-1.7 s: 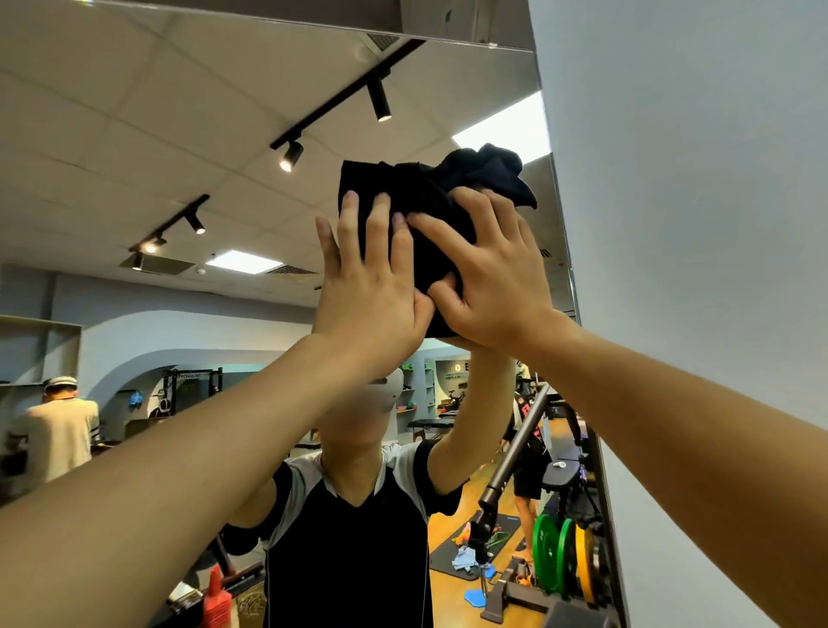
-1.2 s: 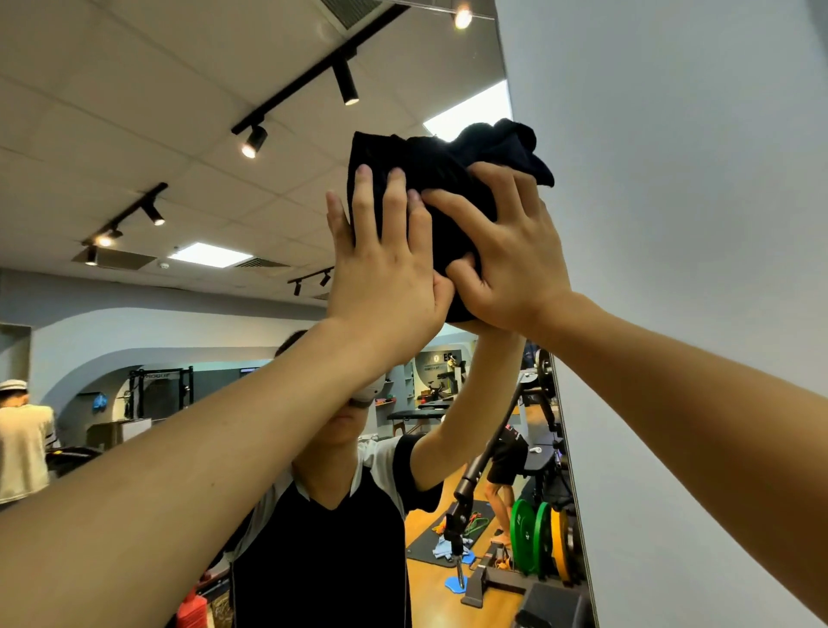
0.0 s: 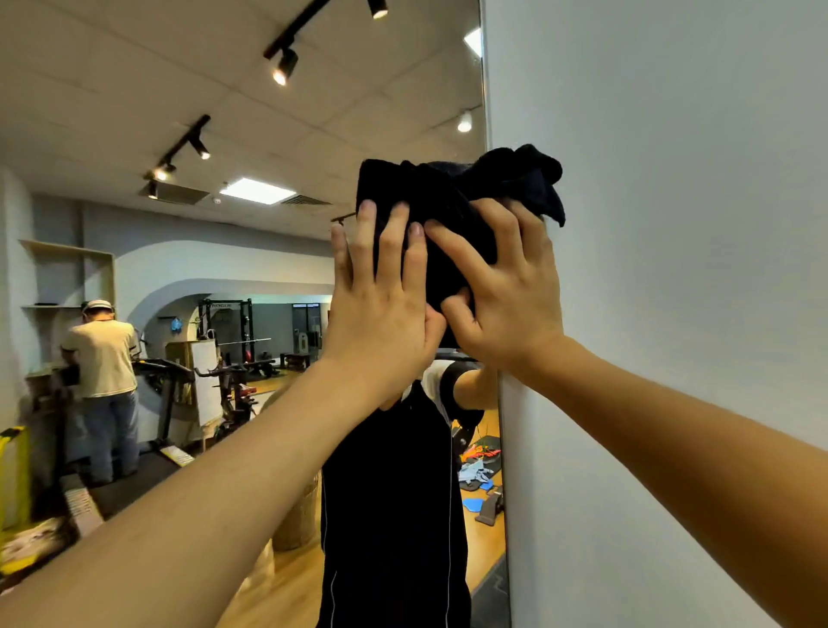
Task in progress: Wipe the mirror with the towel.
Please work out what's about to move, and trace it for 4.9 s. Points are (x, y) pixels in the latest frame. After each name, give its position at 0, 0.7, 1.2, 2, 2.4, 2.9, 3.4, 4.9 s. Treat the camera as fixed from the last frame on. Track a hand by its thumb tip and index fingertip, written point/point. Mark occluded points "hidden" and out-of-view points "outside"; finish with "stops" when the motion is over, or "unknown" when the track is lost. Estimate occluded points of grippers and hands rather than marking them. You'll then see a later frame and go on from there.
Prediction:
dark navy towel: (453, 223) (411, 245) (268, 252) outside outside outside outside outside
left hand: (426, 300)/(406, 229) (371, 338)/(353, 258) (213, 352)/(205, 273) outside outside outside outside outside
right hand: (456, 284)/(444, 224) (402, 309)/(389, 243) (248, 328)/(237, 255) outside outside outside outside outside

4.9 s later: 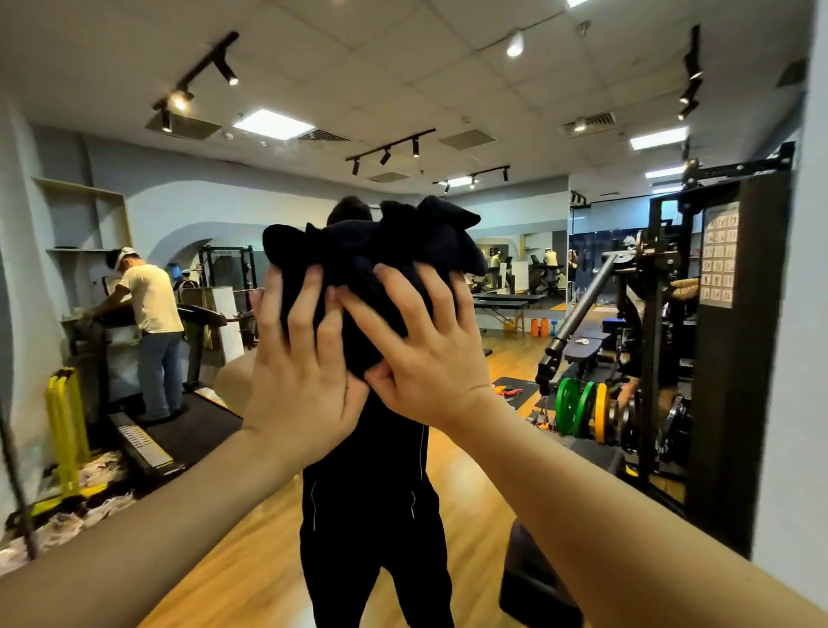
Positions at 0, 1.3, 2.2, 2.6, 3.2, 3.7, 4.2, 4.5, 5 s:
dark navy towel: (373, 272) (711, 256) (734, 378) (711, 371) (586, 381) (427, 397) (225, 420) (151, 423) (112, 441)
left hand: (352, 353)/(326, 288) (684, 337)/(669, 275) (693, 446)/(685, 387) (650, 450)/(660, 385) (524, 468)/(529, 400) (354, 486)/(350, 418) (150, 505)/(138, 433) (67, 511)/(55, 437) (56, 541)/(36, 461)
right hand: (378, 339)/(355, 280) (702, 312)/(704, 260) (717, 430)/(712, 385) (676, 436)/(683, 383) (560, 451)/(555, 396) (395, 471)/(381, 415) (199, 500)/(171, 434) (122, 512)/(93, 441) (105, 537)/(66, 457)

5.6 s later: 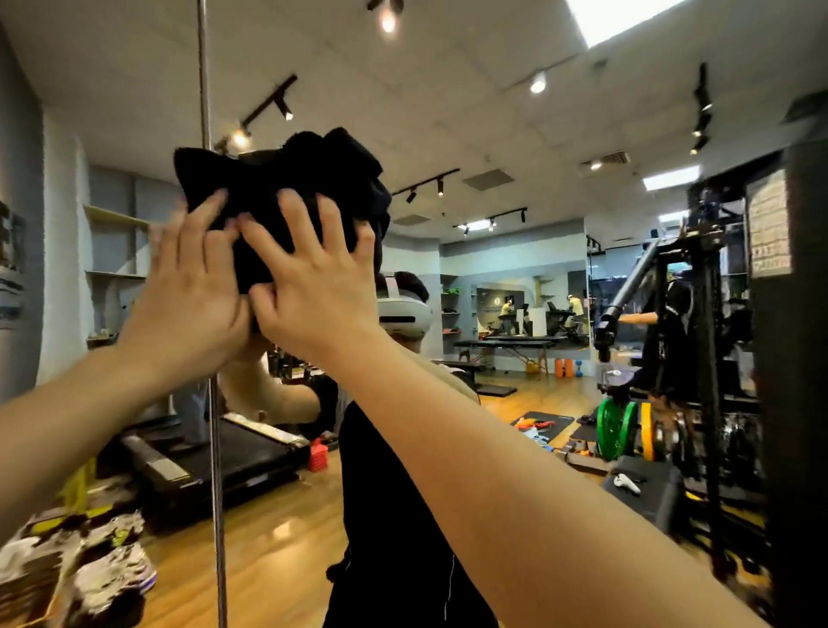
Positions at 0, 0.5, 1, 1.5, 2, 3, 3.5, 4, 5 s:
dark navy towel: (285, 207) (292, 214) (415, 227) (520, 222) (683, 220) outside outside outside (495, 357)
left hand: (253, 288)/(230, 227) (260, 307)/(235, 235) (400, 317)/(369, 241) (503, 313)/(480, 241) (659, 301)/(638, 233) outside outside (786, 406)/(792, 343) (424, 433)/(426, 356)
right hand: (264, 292)/(259, 223) (272, 301)/(264, 235) (411, 300)/(395, 243) (526, 293)/(509, 237) (679, 286)/(667, 228) outside outside (821, 407)/(808, 344) (467, 428)/(459, 355)

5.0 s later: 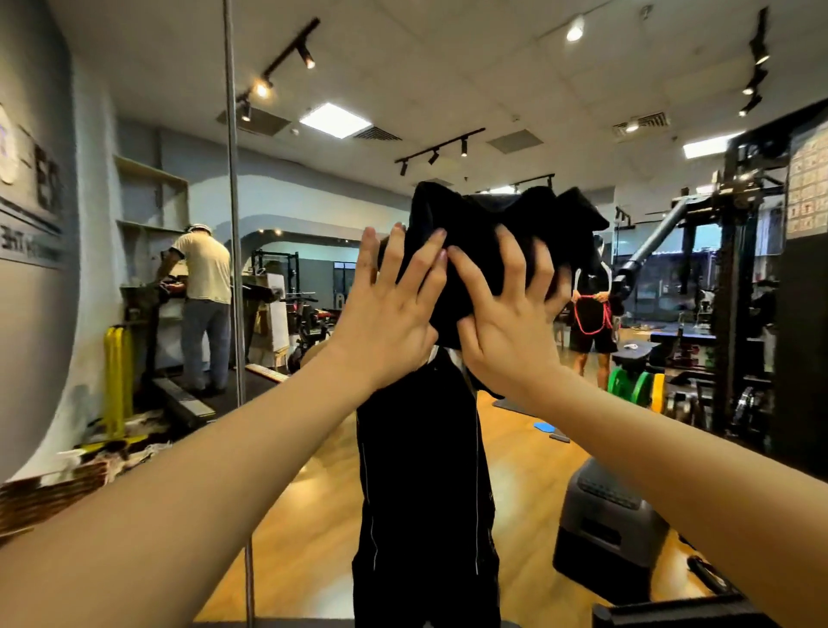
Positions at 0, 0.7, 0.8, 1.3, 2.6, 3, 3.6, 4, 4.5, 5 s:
dark navy towel: (498, 249) (355, 245) (348, 249) (296, 330) (552, 352) (706, 355) outside outside outside (686, 487)
left hand: (427, 318)/(433, 247) (291, 316)/(290, 249) (285, 321)/(285, 253) (240, 416)/(238, 352) (528, 431)/(518, 364) (671, 429)/(671, 361) outside outside (779, 517)/(802, 461) (596, 532)/(613, 468)
right hand: (468, 316)/(464, 246) (332, 320)/(322, 249) (327, 321)/(317, 250) (292, 410)/(265, 344) (567, 408)/(547, 361) (711, 404)/(696, 357) outside outside outside/(817, 465) (651, 541)/(638, 475)

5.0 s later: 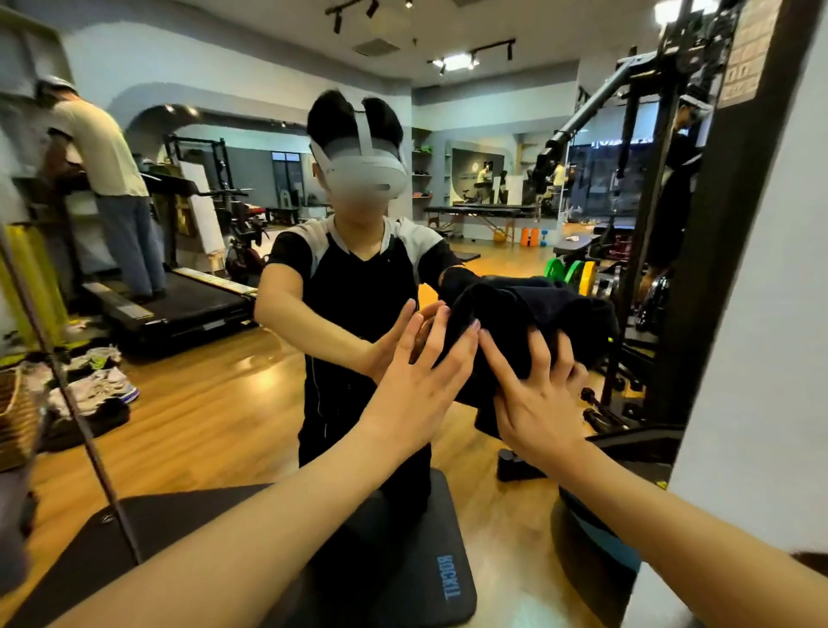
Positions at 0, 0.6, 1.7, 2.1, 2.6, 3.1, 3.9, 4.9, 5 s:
dark navy towel: (530, 334) (266, 339) (182, 444) (216, 436) (396, 421) (548, 406) (679, 418) (550, 489) (515, 494)
left hand: (448, 380)/(464, 321) (177, 411)/(189, 345) (102, 530)/(119, 465) (168, 521)/(170, 467) (339, 489)/(339, 441) (512, 470)/(504, 427) (627, 476)/(636, 436) (472, 552)/(512, 516) (437, 557)/(478, 521)
right hand: (498, 385)/(491, 327) (254, 411)/(219, 342) (186, 499)/(142, 461) (228, 492)/(193, 461) (390, 472)/(369, 444) (550, 456)/(539, 429) (675, 455)/(661, 437) (534, 520)/(523, 492) (505, 523)/(490, 496)

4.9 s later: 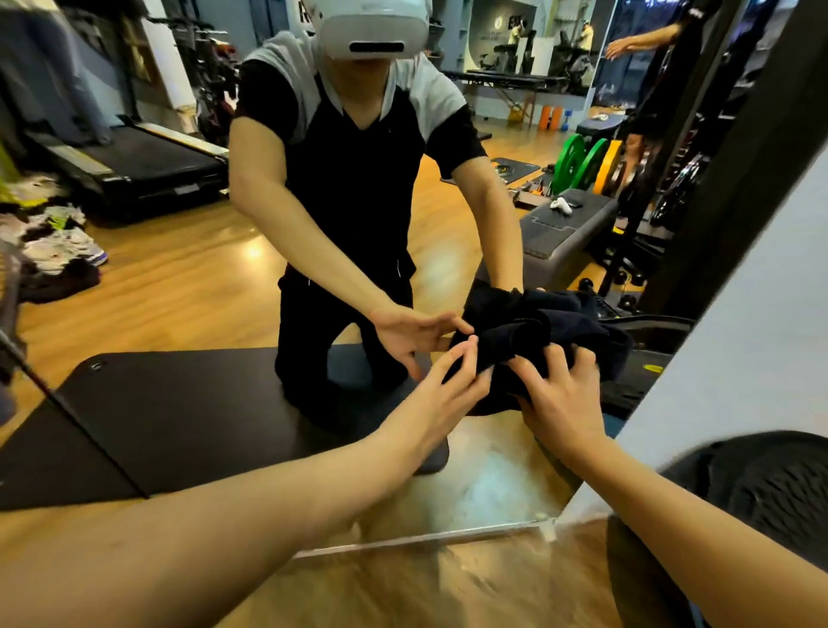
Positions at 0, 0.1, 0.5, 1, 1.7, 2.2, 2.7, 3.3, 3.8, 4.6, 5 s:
dark navy towel: (543, 343) (501, 346) (314, 364) (166, 377) (213, 459) (240, 481) (343, 468) (483, 449) (582, 443) (549, 487) (498, 495)
left hand: (444, 403)/(494, 368) (404, 405)/(454, 371) (192, 420)/(235, 379) (7, 455)/(51, 400) (109, 527)/(134, 482) (153, 565)/(163, 505) (264, 550)/(275, 485) (402, 536)/(416, 480) (523, 494)/(537, 462) (498, 530)/(525, 512) (444, 536)/(473, 518)
right hand: (518, 377)/(510, 345) (484, 378)/(471, 347) (305, 395)/(261, 375) (146, 398)/(91, 386) (190, 477)/(145, 472) (219, 496)/(179, 493) (323, 477)/(295, 478) (473, 459)/(450, 459) (572, 455)/(554, 448) (547, 508)/(541, 486) (499, 512)/(493, 491)

